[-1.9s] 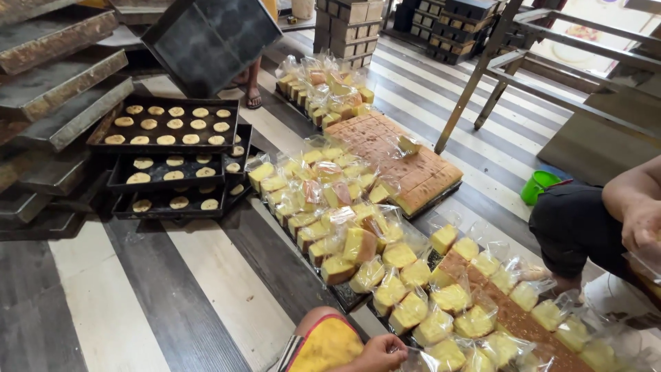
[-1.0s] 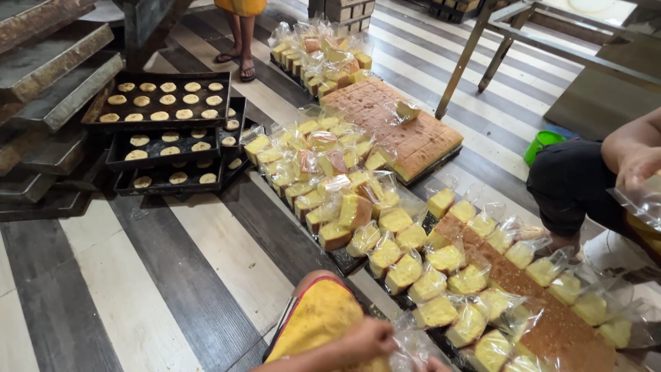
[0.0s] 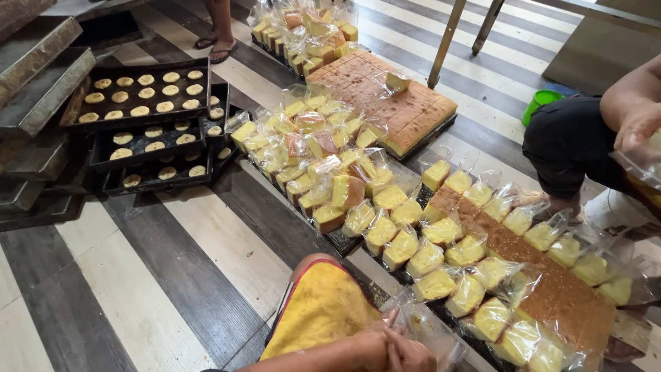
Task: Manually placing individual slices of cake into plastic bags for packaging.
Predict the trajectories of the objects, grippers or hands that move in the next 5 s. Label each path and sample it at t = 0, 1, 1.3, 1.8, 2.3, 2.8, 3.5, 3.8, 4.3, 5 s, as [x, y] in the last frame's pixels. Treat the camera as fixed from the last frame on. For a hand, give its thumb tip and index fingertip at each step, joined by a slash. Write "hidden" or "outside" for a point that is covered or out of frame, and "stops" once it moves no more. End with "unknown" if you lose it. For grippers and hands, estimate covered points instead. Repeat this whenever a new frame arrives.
yellow cake slice: hidden [538, 304] [532, 303] [503, 260] [404, 314] [409, 323] [397, 311] [395, 296] [396, 288] [406, 270]
clear plastic bag: [413, 322] [430, 364] [426, 363] [417, 337] [412, 314] [418, 310] [416, 309] [406, 292] [394, 283] [404, 274]
left hand: [402, 362]/[408, 352] [534, 316]/[510, 315] [541, 316]/[521, 315] [499, 256]/[508, 248] [401, 328]/[402, 288] [395, 336]/[415, 304] [402, 313]/[394, 290] [393, 293]/[397, 290] [400, 298]/[402, 291] [417, 286]/[403, 267]
right hand: [390, 340]/[387, 328] [399, 331]/[407, 323] [405, 328]/[411, 324] [407, 312]/[408, 309] [437, 302]/[438, 302] [421, 310]/[421, 307] [410, 314]/[414, 314] [415, 315]/[421, 315] [420, 312]/[426, 312] [403, 331]/[411, 330]

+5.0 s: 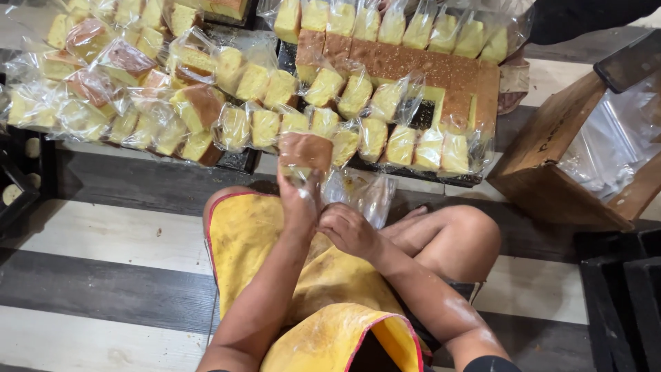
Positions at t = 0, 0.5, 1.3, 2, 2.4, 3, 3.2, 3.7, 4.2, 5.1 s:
yellow cake slice: [305, 158] [347, 135] [406, 104] [410, 112] stops
clear plastic bag: [305, 163] [325, 197] [409, 98] [413, 106] stops
clear plastic bag: hidden hidden [341, 195] [336, 189] [324, 195] [321, 198] [321, 202] [333, 213] [340, 200] [390, 213]
left hand: [315, 175]/[296, 162] [326, 222]/[324, 217] [306, 184]/[308, 180] [300, 182]/[302, 180] [320, 217]/[322, 193] [284, 188]/[268, 174] [306, 203]/[301, 198] [309, 215]/[303, 213] [342, 230]/[345, 217] [461, 116]/[444, 109]
right hand: [319, 229]/[324, 225] [328, 231]/[321, 189] [427, 98]/[428, 91] [341, 215]/[344, 209] [331, 214]/[328, 210] [343, 188]/[341, 186] [341, 188]/[337, 195] [351, 210]/[353, 204] [343, 198]/[341, 193] [359, 188]/[362, 186]

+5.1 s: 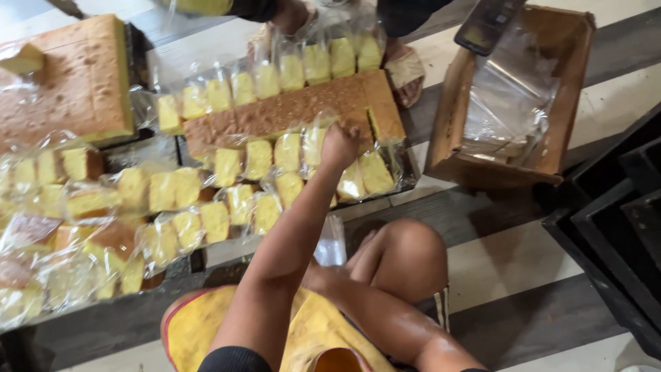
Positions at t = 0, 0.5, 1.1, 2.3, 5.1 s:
yellow cake slice: [357, 129] [351, 122] [244, 263] [205, 327] [264, 247]
clear plastic bag: [328, 243] [327, 244] [270, 241] [226, 279] [239, 272]
left hand: [357, 126]/[342, 125] [364, 127]/[317, 120] [244, 279]/[221, 252] outside/[156, 320] [240, 281]/[245, 269]
right hand: [291, 231]/[296, 226] [284, 226]/[289, 222] [265, 225]/[268, 221] [253, 250]/[249, 241] unknown

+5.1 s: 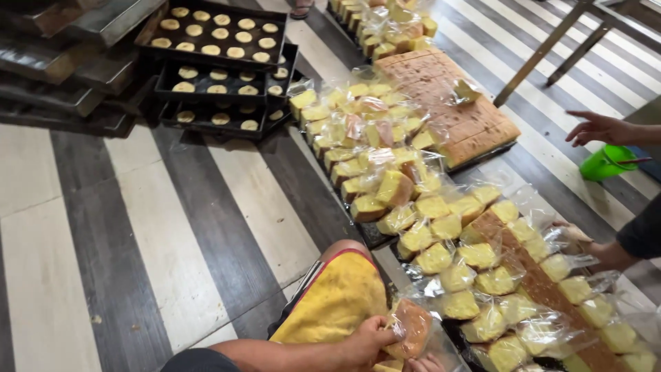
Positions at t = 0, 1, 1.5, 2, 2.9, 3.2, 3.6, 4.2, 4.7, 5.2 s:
yellow cake slice: [408, 329] [419, 299] [418, 310] [408, 301] [410, 359] [407, 363] [412, 328] [410, 317] stops
clear plastic bag: [415, 329] [416, 308] [419, 324] [413, 315] [417, 356] [412, 357] [414, 336] [414, 328] [412, 325] [415, 330]
left hand: [402, 330]/[404, 326] [428, 312]/[416, 287] [431, 329]/[404, 285] [417, 304]/[399, 282] [408, 355]/[418, 324] [407, 365]/[419, 336] [415, 328]/[408, 301] [407, 314]/[401, 296] [402, 306]/[400, 294] [406, 314]/[401, 298]

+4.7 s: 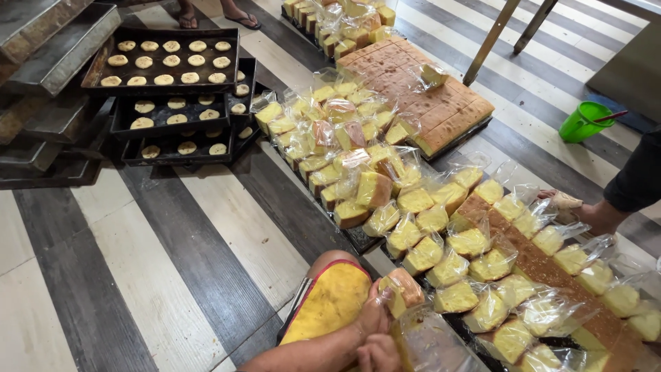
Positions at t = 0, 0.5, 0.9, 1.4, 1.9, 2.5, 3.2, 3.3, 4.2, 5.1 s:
yellow cake slice: [400, 292] [403, 296] [408, 342] [414, 359] [596, 330] [566, 326] stops
clear plastic bag: [403, 302] [406, 305] [420, 337] [436, 336] [605, 328] [572, 324] stops
clear plastic bag: hidden hidden hidden hidden [447, 330] [443, 323] [452, 325] [457, 327] [459, 338] [458, 324]
left hand: [388, 285]/[386, 274] [394, 293]/[389, 278] [406, 339]/[420, 319] [439, 317]/[446, 316] [421, 290]/[422, 290] [424, 289]/[424, 291] [428, 317]/[434, 302] [428, 328]/[444, 307] [428, 333]/[421, 336] [421, 324]/[432, 304]
right hand: [358, 347]/[364, 348] [368, 347]/[371, 350] [420, 360]/[430, 324] [441, 352]/[438, 351] [629, 349]/[623, 341] [435, 345]/[445, 346] [437, 339]/[436, 335] [438, 331]/[439, 327] [438, 338]/[439, 339] [440, 335]/[440, 325]

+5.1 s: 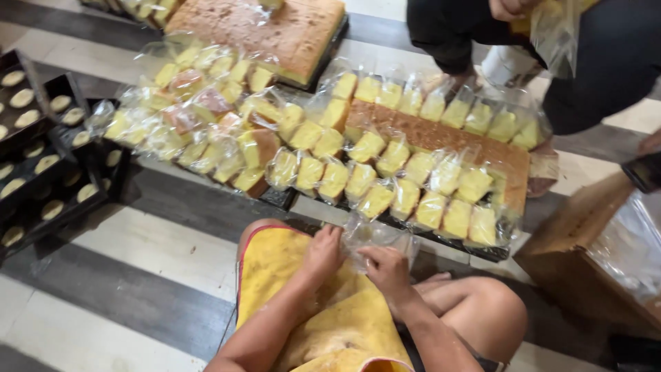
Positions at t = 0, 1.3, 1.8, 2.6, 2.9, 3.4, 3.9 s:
yellow cake slice: [512, 193] [511, 194] [518, 209] [339, 236] [355, 240] [353, 231] [341, 231]
clear plastic bag: [370, 240] [428, 262] [379, 243] [372, 220] [367, 214] [364, 219] [353, 219]
left hand: [349, 254]/[349, 232] [535, 193]/[521, 177] [539, 215]/[511, 192] [351, 244]/[344, 216] [354, 253]/[352, 219] [348, 246]/[332, 217] [339, 241]/[327, 220]
right hand: [364, 255]/[360, 247] [384, 236]/[382, 237] [372, 238]/[367, 238] [375, 214]/[376, 214] [368, 222]/[367, 220] [345, 241]/[344, 238] [340, 241]/[341, 238]

